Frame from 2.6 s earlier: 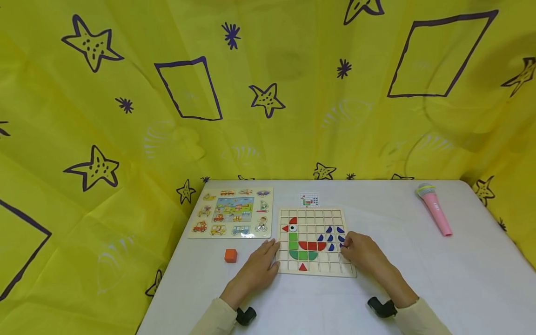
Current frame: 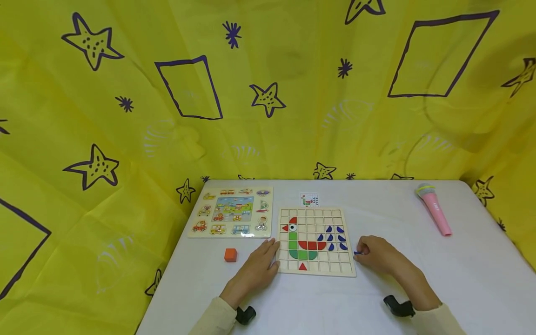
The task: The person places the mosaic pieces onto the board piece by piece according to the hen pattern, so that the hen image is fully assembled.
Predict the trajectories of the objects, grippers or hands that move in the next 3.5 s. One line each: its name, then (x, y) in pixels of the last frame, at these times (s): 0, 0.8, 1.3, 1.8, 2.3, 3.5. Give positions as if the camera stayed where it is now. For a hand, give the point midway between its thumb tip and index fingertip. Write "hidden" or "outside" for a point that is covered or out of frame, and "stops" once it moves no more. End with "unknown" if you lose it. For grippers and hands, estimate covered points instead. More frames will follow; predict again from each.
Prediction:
blue semicircle mosaic piece: (357, 253) (347, 251) (343, 253) stops
right hand: (362, 257) (353, 257) (348, 259) (348, 259) (348, 260) (353, 260)

